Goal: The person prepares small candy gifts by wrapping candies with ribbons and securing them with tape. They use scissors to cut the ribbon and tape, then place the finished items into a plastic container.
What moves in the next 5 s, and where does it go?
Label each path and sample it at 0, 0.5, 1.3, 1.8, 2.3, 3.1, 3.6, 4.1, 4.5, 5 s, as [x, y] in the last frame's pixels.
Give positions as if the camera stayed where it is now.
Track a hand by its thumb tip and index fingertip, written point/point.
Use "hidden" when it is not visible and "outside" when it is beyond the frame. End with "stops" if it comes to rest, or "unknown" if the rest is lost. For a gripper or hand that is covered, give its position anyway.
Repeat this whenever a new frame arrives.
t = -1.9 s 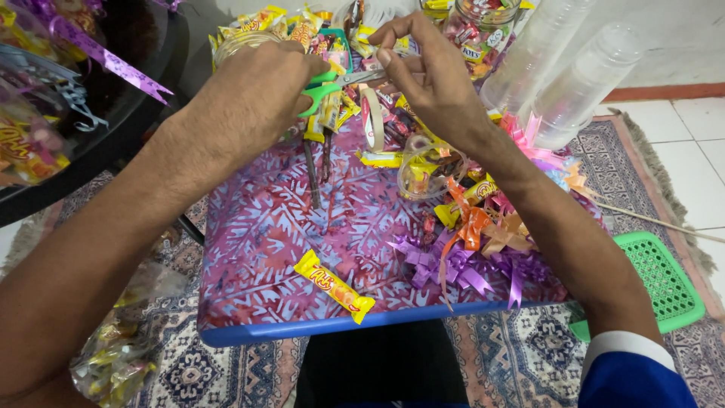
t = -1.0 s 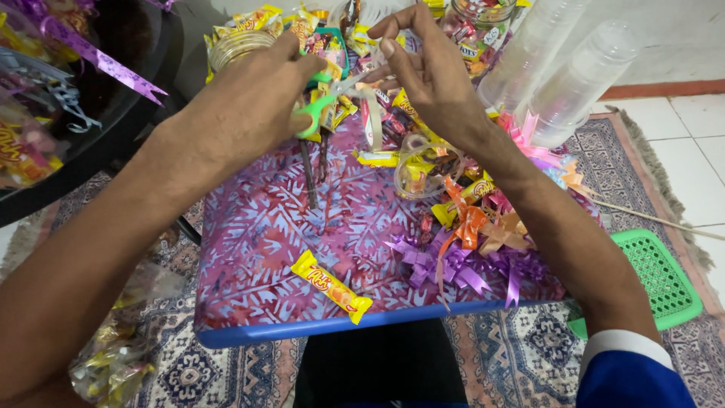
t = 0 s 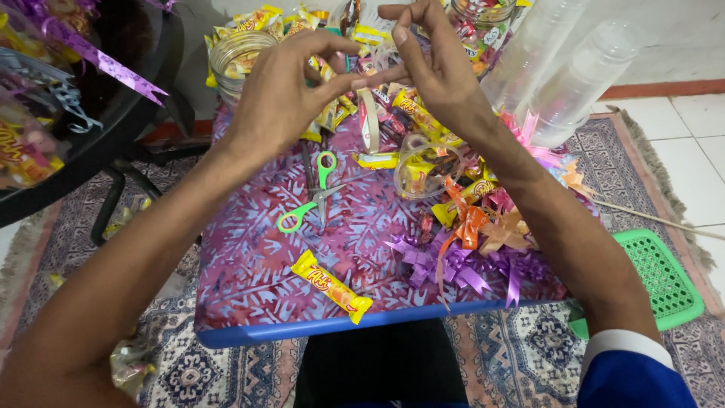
large roll of clear tape: [368, 120] [360, 124] [272, 119] stops
clear plastic cup with yellow candy: [426, 171] [426, 171] [426, 171] [426, 171] [426, 171] [426, 171] [428, 139] [428, 149] [426, 145] [422, 151]
left hand: [366, 83]/[360, 51] [372, 83]/[361, 77] [247, 57]/[241, 62] [247, 75]/[248, 75] [347, 5]/[325, 3] [435, 157]/[416, 129] [426, 97]/[417, 99] [415, 123]/[407, 116] [408, 125]/[407, 121] [400, 128]/[404, 123]
right hand: [396, 34]/[402, 36] [393, 33]/[395, 33] [400, 21]/[399, 30] [401, 26]/[396, 30] [400, 18]/[403, 28] unknown

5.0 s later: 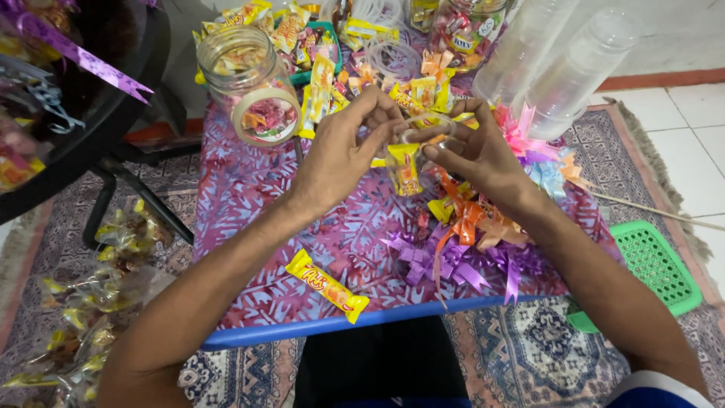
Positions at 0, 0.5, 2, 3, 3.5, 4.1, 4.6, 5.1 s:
clear plastic cup with yellow candy: [417, 150] [418, 154] [416, 164] [416, 158] [422, 158] [419, 150] [413, 145] [412, 150]
left hand: [394, 126]/[398, 121] [415, 159]/[402, 140] [400, 166]/[393, 159] [409, 158]/[410, 142] [418, 175]/[415, 150] [412, 164]/[407, 143] [408, 153]/[399, 140] [404, 160]/[399, 147]
right hand: [430, 150]/[453, 121] [429, 153]/[456, 122] [423, 159]/[444, 124] [423, 153]/[457, 116] [430, 150]/[462, 115] [457, 149]/[469, 94] [438, 134]/[450, 91] [438, 162]/[449, 99]

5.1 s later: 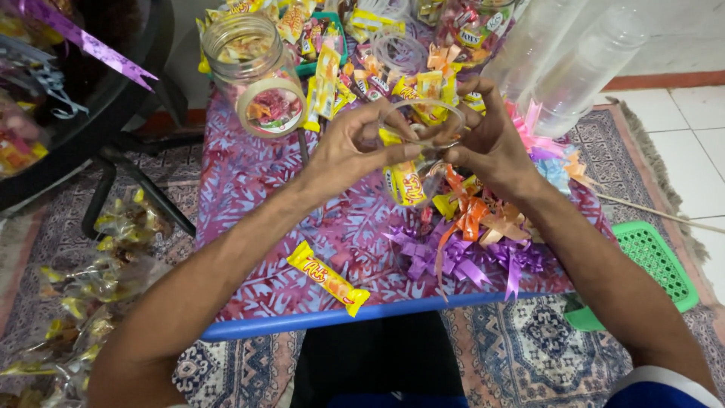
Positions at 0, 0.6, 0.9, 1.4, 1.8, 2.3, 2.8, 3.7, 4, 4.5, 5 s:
clear plastic cup with yellow candy: [419, 145] [418, 150] [415, 141] [398, 112] [408, 118] [418, 136] stops
left hand: [412, 154]/[406, 141] [417, 160]/[416, 147] [413, 157]/[414, 137] [391, 128]/[386, 114] [394, 132]/[396, 123] [408, 148]/[410, 139] [408, 152]/[410, 145] [408, 157]/[412, 154] [407, 156]/[411, 153] [405, 156]/[412, 150] [413, 150]/[413, 143]
right hand: [445, 157]/[458, 94] [439, 157]/[466, 92] [467, 115]/[470, 94] [468, 111]/[467, 108] [456, 128]/[469, 105] [442, 142]/[479, 111] [443, 136]/[477, 108] [433, 143]/[455, 106] [429, 142]/[440, 109] [433, 143]/[436, 113] [435, 144]/[438, 111]

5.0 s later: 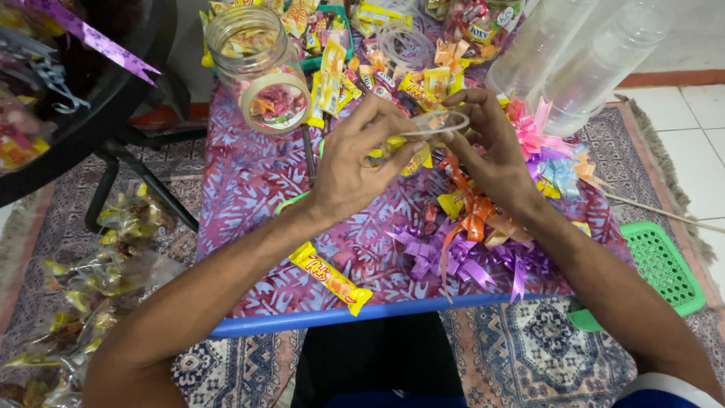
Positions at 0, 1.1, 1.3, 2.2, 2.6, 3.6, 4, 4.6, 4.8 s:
large roll of clear tape: [276, 102] [276, 102] [276, 102] [276, 102] [276, 102] [254, 112] [243, 106] [249, 15] [276, 11]
clear plastic cup with yellow candy: [424, 134] [422, 173] [432, 190] [425, 165] [429, 174] stops
left hand: [418, 141]/[419, 135] [417, 173]/[420, 161] [422, 194]/[430, 179] [415, 172]/[420, 154] [418, 187]/[427, 122] [245, 103]/[218, 79] [245, 93]/[229, 62] outside outside
right hand: [441, 136]/[445, 102] [451, 199]/[437, 186] [466, 231]/[448, 215] [459, 174]/[445, 148] [462, 187]/[447, 160] [502, 183]/[481, 73] [506, 155]/[476, 83] [500, 158]/[461, 103] [498, 159]/[462, 105]

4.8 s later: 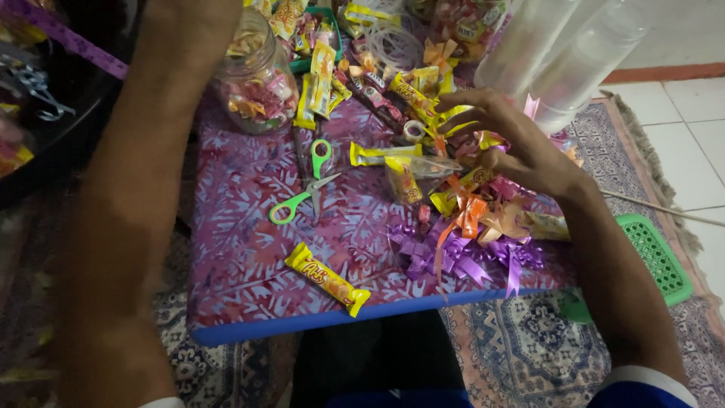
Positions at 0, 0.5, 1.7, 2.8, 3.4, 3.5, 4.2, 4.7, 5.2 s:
large roll of clear tape: [260, 18] [352, 2] [418, 78] [415, 90] [371, 111] [364, 115] [393, 74] [386, 100] [369, 100]
left hand: outside outside [385, 83]/[390, 63] [374, 78]/[349, 14] [390, 122]/[396, 55] [386, 104]/[388, 72] [385, 91]/[376, 80] [366, 77]/[381, 54] [372, 75]/[377, 60]
right hand: [485, 159]/[449, 106] [481, 77]/[456, 33] [465, 2]/outside [414, 8]/[430, 15] [388, 31]/[391, 30] [384, 27]/[388, 26] outside [390, 15]/[394, 17] [386, 13]/[391, 4]

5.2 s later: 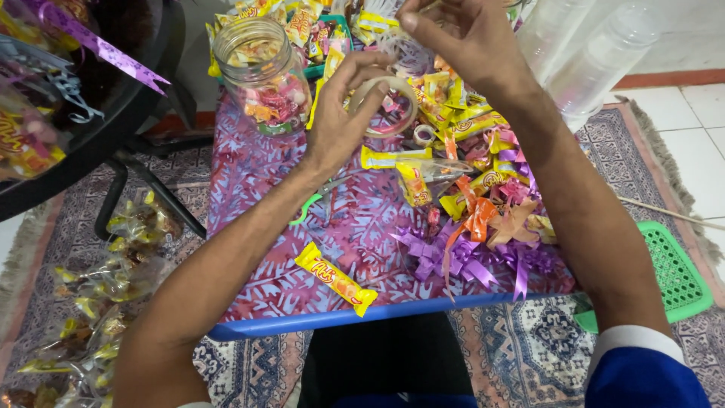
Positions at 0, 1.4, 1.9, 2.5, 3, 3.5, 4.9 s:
large roll of clear tape: [384, 108] [378, 117] [373, 125] [363, 101] [361, 102] [382, 106] [404, 134]
left hand: [387, 84]/[393, 69] [381, 80]/[377, 79] [393, 88]/[391, 92] [375, 71]/[373, 72] [370, 72]/[368, 74] [391, 83]/[385, 75] [405, 99]/[427, 101]
right hand: [402, 23]/[407, 15] [409, 50]/[413, 50] [424, 73]/[433, 79] [396, 82]/[386, 30] [401, 33]/[397, 30] [399, 25]/[391, 20] [403, 53]/[405, 29]

